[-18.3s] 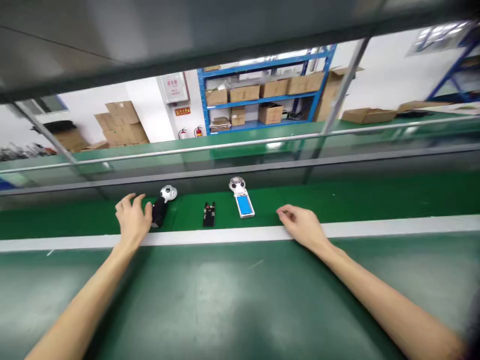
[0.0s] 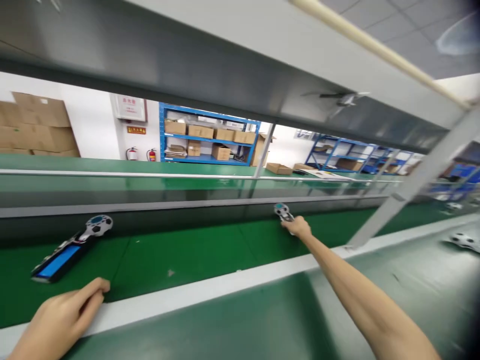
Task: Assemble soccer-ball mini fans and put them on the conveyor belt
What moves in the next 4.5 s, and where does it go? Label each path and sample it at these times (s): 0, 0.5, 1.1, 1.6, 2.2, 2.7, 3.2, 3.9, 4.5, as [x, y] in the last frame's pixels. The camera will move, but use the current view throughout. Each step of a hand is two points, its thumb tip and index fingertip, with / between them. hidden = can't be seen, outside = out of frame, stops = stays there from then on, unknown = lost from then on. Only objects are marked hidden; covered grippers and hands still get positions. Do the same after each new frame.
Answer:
white soccer-ball mini fan with exposed circuit board: hidden [186, 274] [158, 334] [156, 335] [166, 342] [166, 348] [163, 359] stops
left hand: [94, 291]/[102, 290] [168, 281]/[172, 279] [166, 337]/[169, 319] [162, 336]/[155, 325] [165, 341]/[153, 330] [161, 342]/[161, 352] [164, 353]/[166, 348] [165, 355]/[169, 351] outside/[169, 351]

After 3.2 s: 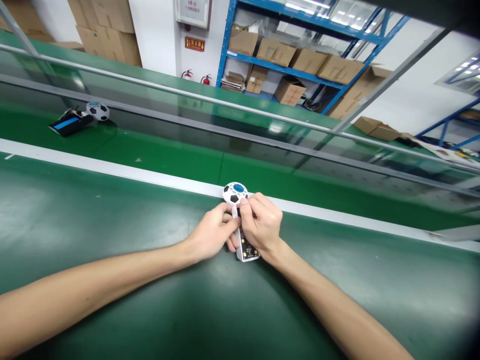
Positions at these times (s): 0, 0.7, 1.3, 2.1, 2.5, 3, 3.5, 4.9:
left hand: [242, 217]/[240, 217] [242, 219]/[242, 219] [240, 221]/[242, 219] [244, 220]/[245, 208] [237, 216]/[246, 212] [234, 214]/[244, 209] [230, 212]/[239, 207] [243, 229]/[244, 221]
right hand: [245, 200]/[243, 217] [242, 194]/[247, 213] [238, 191]/[242, 210] [243, 220]/[242, 234] [245, 217]/[238, 228] [245, 217]/[231, 220] [238, 248]/[231, 243] [240, 250]/[242, 252]

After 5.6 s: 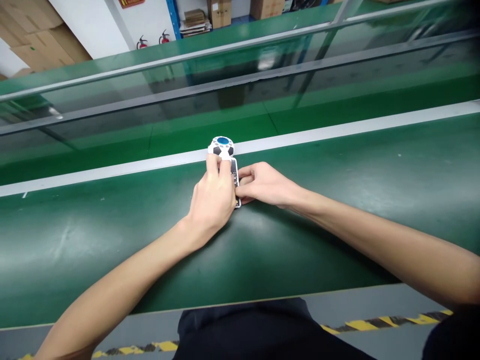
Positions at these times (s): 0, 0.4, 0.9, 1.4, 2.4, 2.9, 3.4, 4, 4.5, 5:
white soccer-ball mini fan with exposed circuit board: [226, 173] [228, 170] [227, 169] [230, 171] [225, 172] [225, 171] [220, 169] [219, 165] [221, 165] [225, 164]
left hand: [232, 178]/[232, 171] [235, 173]/[231, 167] [231, 167]/[228, 168] [232, 168]/[230, 167] [229, 168]/[228, 169] [224, 163]/[224, 167] [219, 156]/[220, 165] [222, 161]/[221, 165] [231, 162]/[220, 166] [234, 160]/[222, 167]
right hand: [236, 197]/[237, 193] [237, 193]/[236, 189] [235, 193]/[224, 186] [244, 193]/[232, 173] [229, 196]/[224, 190] [231, 189]/[225, 184] [227, 187]/[219, 177] [225, 188]/[218, 174] [225, 193]/[218, 180] [228, 193]/[221, 180]

